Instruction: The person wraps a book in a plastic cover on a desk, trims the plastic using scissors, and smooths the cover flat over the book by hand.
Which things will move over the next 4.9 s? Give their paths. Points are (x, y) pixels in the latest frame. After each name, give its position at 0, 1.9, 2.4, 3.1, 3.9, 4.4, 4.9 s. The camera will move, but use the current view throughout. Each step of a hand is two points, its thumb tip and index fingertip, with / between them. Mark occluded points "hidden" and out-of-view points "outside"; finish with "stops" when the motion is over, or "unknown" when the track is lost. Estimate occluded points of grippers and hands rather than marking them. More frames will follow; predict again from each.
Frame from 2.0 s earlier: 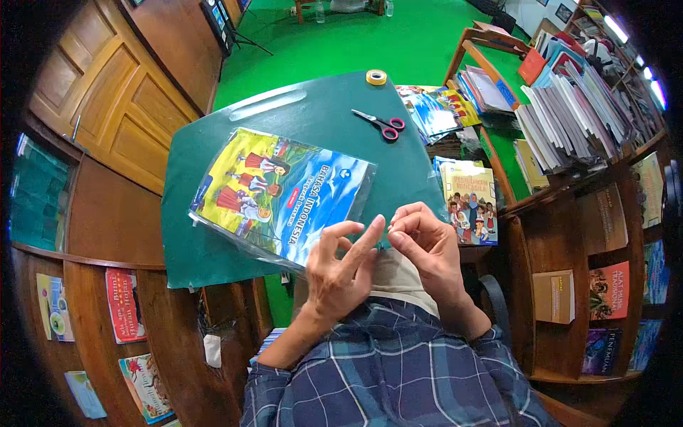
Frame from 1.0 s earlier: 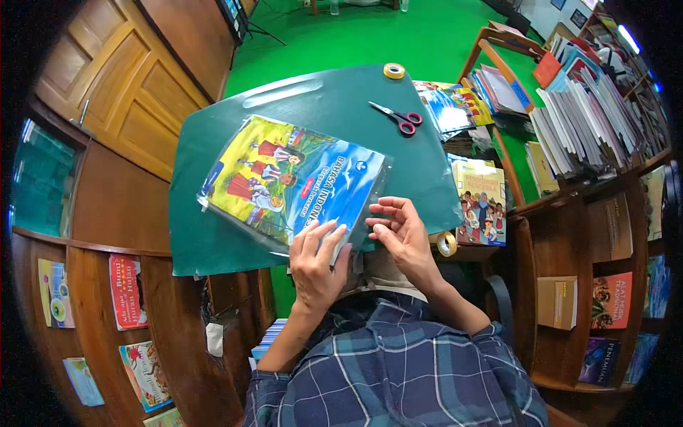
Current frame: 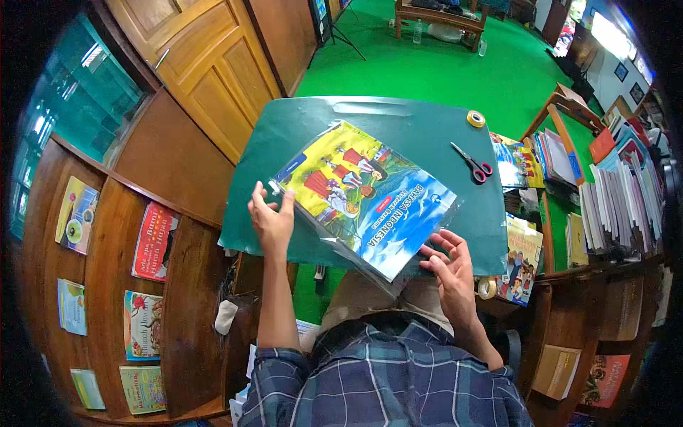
Bahasa Indonesia textbook in clear plastic cover: (364, 201) (365, 198) (364, 198) (366, 198) (375, 185) (369, 186) (367, 190)
left hand: (287, 194)/(259, 185) (271, 190)/(274, 176) (278, 166)/(283, 163) (317, 191)/(330, 185) (316, 188)/(342, 174) (328, 196)/(343, 181) (330, 198)/(334, 186)
right hand: (432, 260)/(439, 232) (431, 263)/(437, 234) (431, 265)/(439, 236) (441, 259)/(447, 232) (462, 228)/(463, 220) (448, 226)/(454, 220) (440, 221)/(448, 217)

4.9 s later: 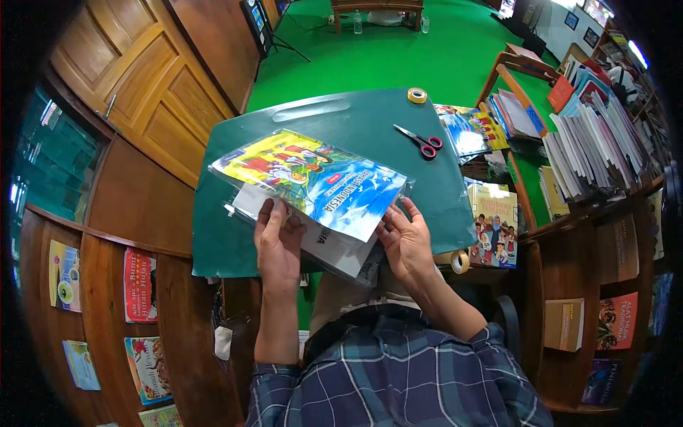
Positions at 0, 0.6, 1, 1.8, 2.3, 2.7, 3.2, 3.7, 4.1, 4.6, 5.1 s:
small piece of clear tape: hidden hidden hidden (411, 183) (410, 185) (408, 182) (404, 175) (418, 155) (413, 176) (410, 188) (411, 183)
left hand: (274, 208)/(277, 196) (295, 225)/(279, 219) (317, 242)/(311, 231) (334, 253)/(322, 239) (338, 255)/(324, 243) (340, 256)/(326, 244) (341, 256)/(325, 244) (340, 257)/(325, 245) (338, 256)/(327, 238) (352, 257)/(340, 228) (350, 257)/(342, 229)
right hand: (389, 207)/(402, 200) (384, 215)/(400, 205) (386, 217)/(407, 203) (416, 190)/(415, 192) (415, 181)/(414, 185) (411, 181)/(414, 183) (405, 174)/(410, 175) (419, 152)/(424, 155) (423, 194)/(422, 181) (397, 216)/(411, 195) (386, 215)/(411, 192)

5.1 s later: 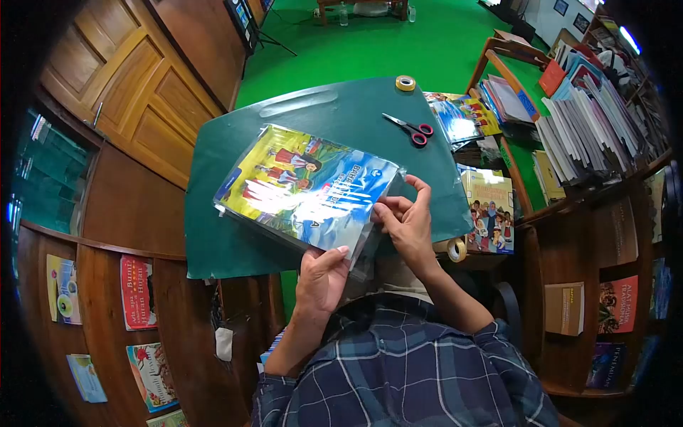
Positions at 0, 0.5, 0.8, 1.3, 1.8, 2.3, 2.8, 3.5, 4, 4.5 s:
small piece of clear tape: (402, 173) (402, 171) (400, 178) (398, 181) (422, 168) (415, 154) (414, 151) (408, 144) (413, 148) (409, 126)
left hand: (344, 251)/(333, 223) (345, 252)/(333, 229) (344, 250)/(333, 227) (346, 251)/(338, 232) (345, 253)/(334, 236) (346, 253)/(331, 232) (348, 255)/(336, 238) stops
right hand: (378, 207)/(403, 182) (372, 212)/(402, 178) (371, 212)/(401, 184) (370, 212)/(399, 189) (395, 199)/(424, 177) (388, 179)/(414, 162) (387, 182)/(415, 159) (389, 181)/(409, 153) (395, 181)/(414, 152) (396, 182)/(410, 136)

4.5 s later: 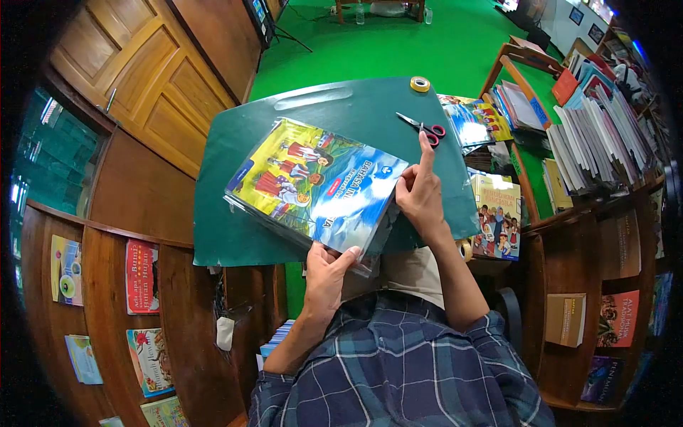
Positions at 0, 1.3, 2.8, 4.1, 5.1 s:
small piece of clear tape: (422, 127) (402, 138) hidden hidden hidden
left hand: (356, 248)/(343, 235) (355, 249)/(345, 235) (342, 251)/(348, 253) (351, 248)/(353, 249) (349, 245)/(352, 246)
right hand: (406, 181)/(422, 137) (402, 188)/(407, 146) (359, 250)/(356, 244) (392, 247)/(389, 237) (361, 242)/(358, 246)

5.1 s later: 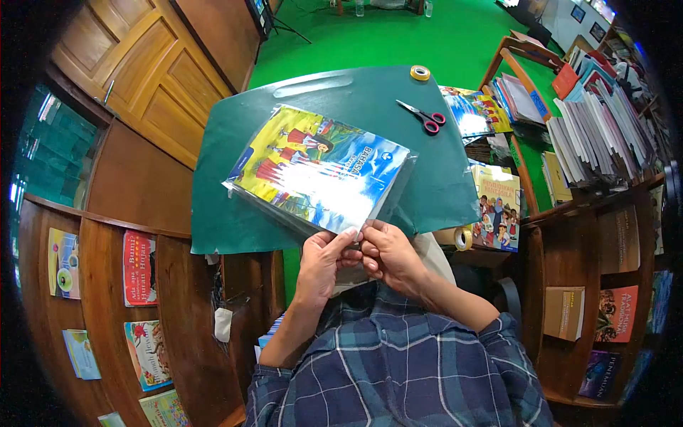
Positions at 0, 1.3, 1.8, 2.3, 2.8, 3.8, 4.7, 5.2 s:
left hand: (349, 231)/(353, 232) (355, 231)/(349, 229) (353, 231)/(346, 227) (341, 262)/(333, 256) (341, 247)/(346, 227) (354, 239)/(360, 233) (353, 234)/(359, 228) (357, 242)/(362, 236)
right hand: (361, 228)/(358, 232) (354, 228)/(350, 230) (370, 222)/(371, 234) (362, 229)/(370, 244) (364, 230)/(369, 242) (398, 208)/(398, 198) (401, 168)/(394, 156) (398, 172)/(396, 164)

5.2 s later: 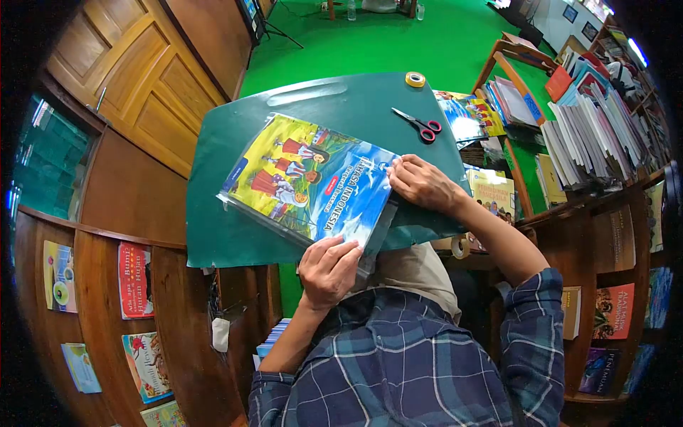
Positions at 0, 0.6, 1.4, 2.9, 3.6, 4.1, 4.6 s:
left hand: (356, 254)/(360, 248) (354, 253)/(359, 249) (354, 256)/(360, 250) (350, 250)/(351, 243) (352, 257)/(339, 234) (316, 264)/(296, 239) (237, 196)/(221, 183)
right hand: (395, 182)/(392, 174) (398, 185)/(390, 174) (399, 215)/(385, 197) (374, 236)/(363, 223) (359, 261)/(350, 252) (359, 271)/(352, 259) (353, 267)/(347, 257)

